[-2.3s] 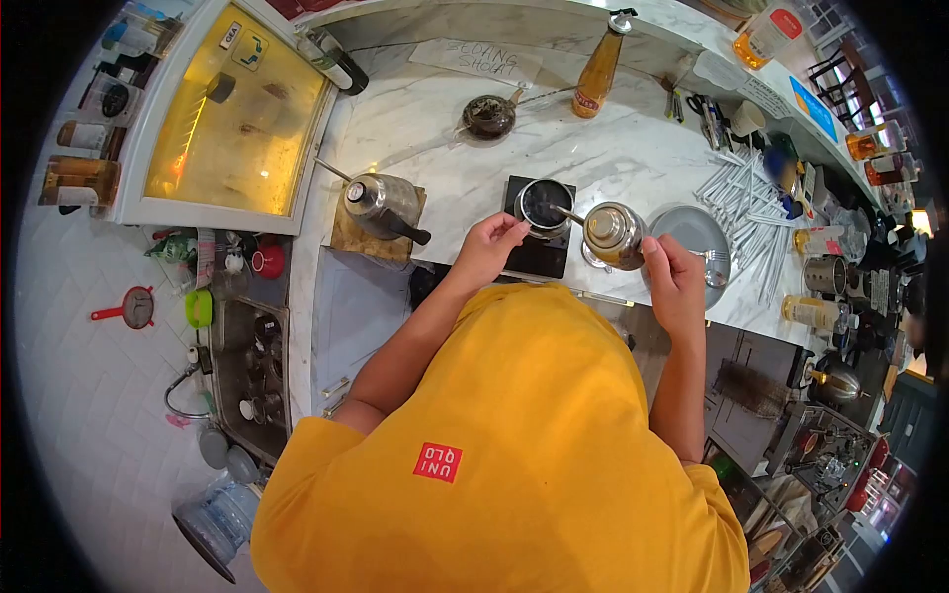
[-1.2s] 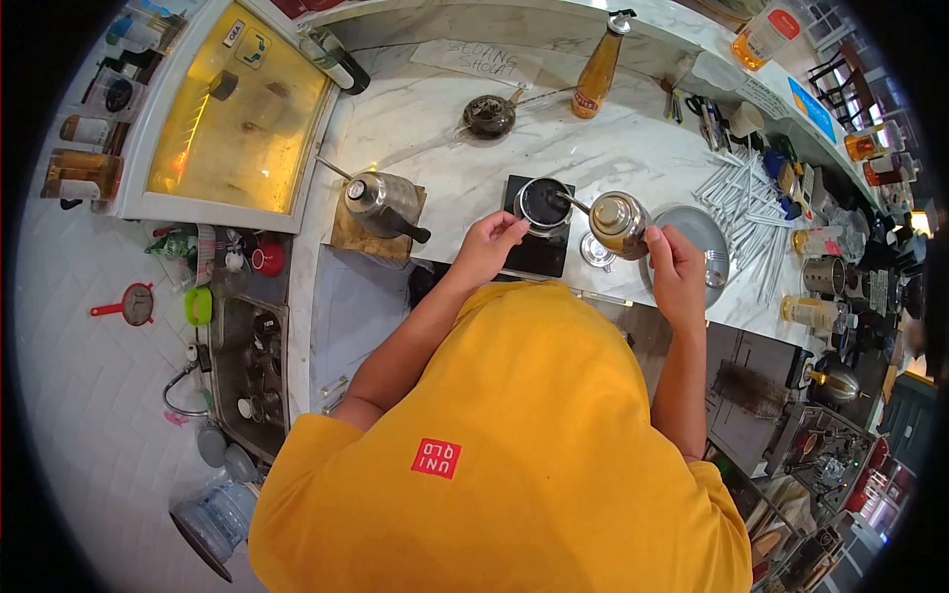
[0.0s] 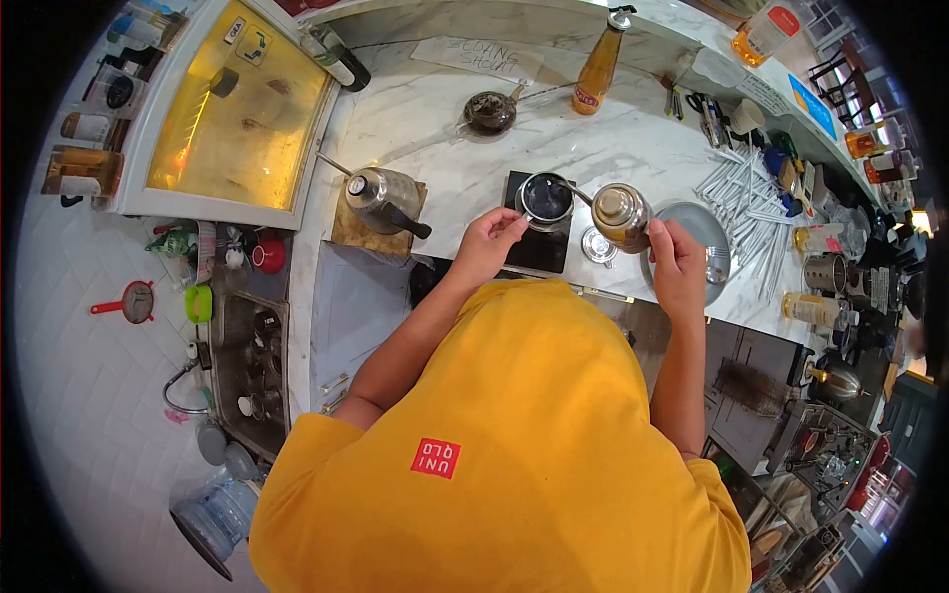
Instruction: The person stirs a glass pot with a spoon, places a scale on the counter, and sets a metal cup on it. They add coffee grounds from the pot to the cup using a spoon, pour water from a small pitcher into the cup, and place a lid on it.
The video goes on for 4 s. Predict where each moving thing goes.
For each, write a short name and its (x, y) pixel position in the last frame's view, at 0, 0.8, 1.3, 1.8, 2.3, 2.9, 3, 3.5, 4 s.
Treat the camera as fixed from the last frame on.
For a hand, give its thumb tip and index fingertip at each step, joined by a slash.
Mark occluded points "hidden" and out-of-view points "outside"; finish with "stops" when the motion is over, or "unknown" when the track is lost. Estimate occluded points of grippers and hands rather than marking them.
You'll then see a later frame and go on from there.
small steel gooseneck pitcher: (621, 215) (613, 222) (617, 236) (432, 250) (330, 248) (344, 241) (342, 240) (334, 234) (330, 224)
left hand: (525, 222)/(525, 223) (517, 227)/(517, 221) (500, 229)/(495, 215) (381, 250)/(382, 227) (311, 238)/(314, 224) (325, 233)/(328, 220) (325, 232)/(328, 219) (317, 221)/(320, 207) (325, 201)/(331, 188)
right hand: (654, 223)/(656, 253) (648, 230)/(646, 256) (660, 255)/(647, 286) (468, 265)/(458, 282) (355, 258)/(354, 270) (367, 246)/(362, 255) (364, 244)/(359, 252) (355, 244)/(355, 255) (334, 244)/(338, 254)

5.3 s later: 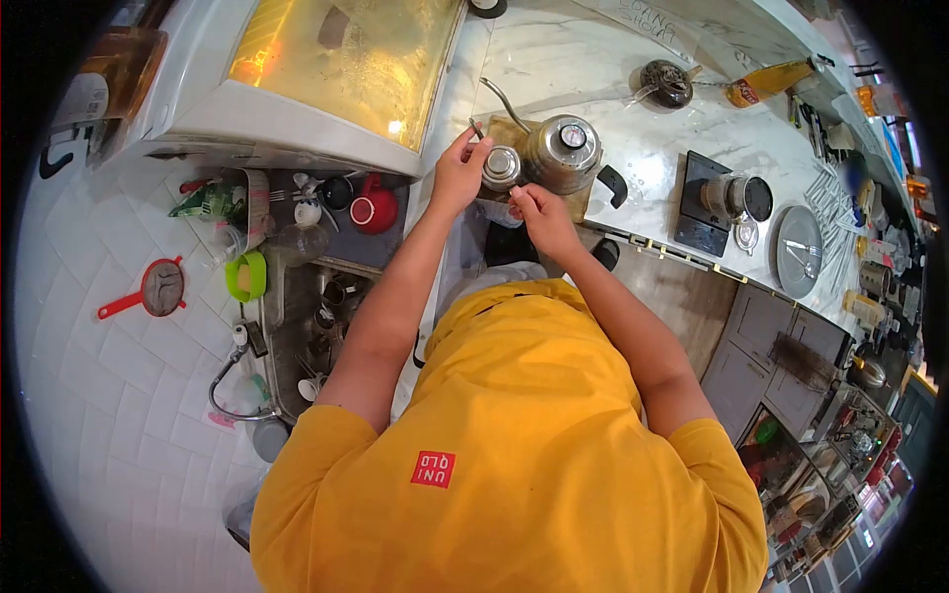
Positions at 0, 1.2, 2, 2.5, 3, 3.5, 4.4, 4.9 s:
round metal lid: (746, 234) (746, 234) (746, 234) (746, 234) (746, 234) (744, 233) (804, 197) (762, 200)
left hand: (489, 142)/(481, 128) (491, 164)/(468, 141) (505, 188)/(483, 145) (541, 211)/(511, 175) (670, 256)/(658, 229) (719, 257)/(716, 235) (732, 230)/(728, 206) (737, 229)/(733, 209)
right hand: (514, 193)/(513, 206) (572, 208)/(570, 204) (600, 212)/(592, 211) (656, 242)/(647, 240) (749, 256)/(752, 246) (741, 248)/(756, 220) (801, 213)/(825, 189) (758, 221)/(781, 211)

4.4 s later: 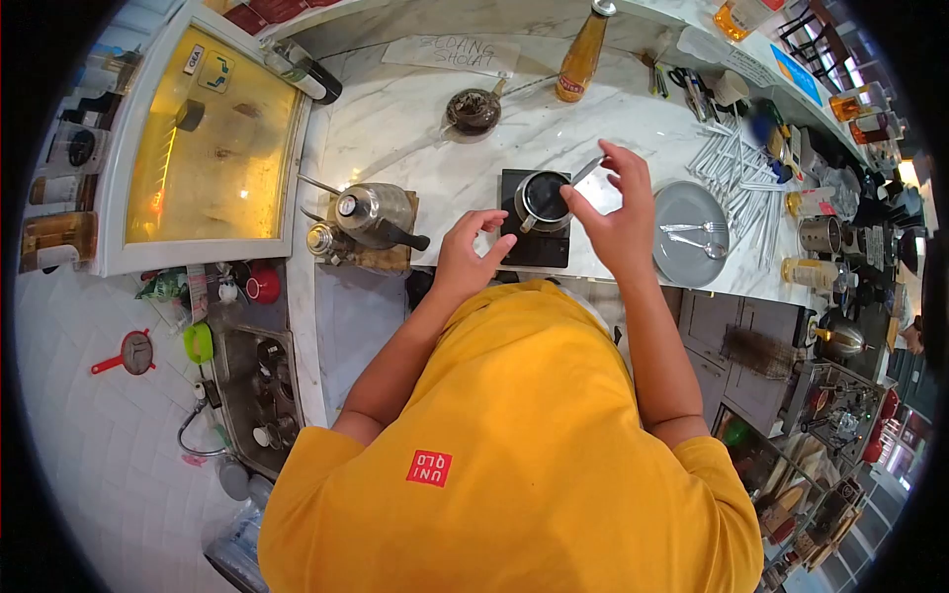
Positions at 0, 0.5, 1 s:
round metal lid: (587, 170) (552, 195) (548, 196)
right hand: (569, 192)/(601, 146) (537, 221)/(566, 199) (538, 218)/(559, 183)

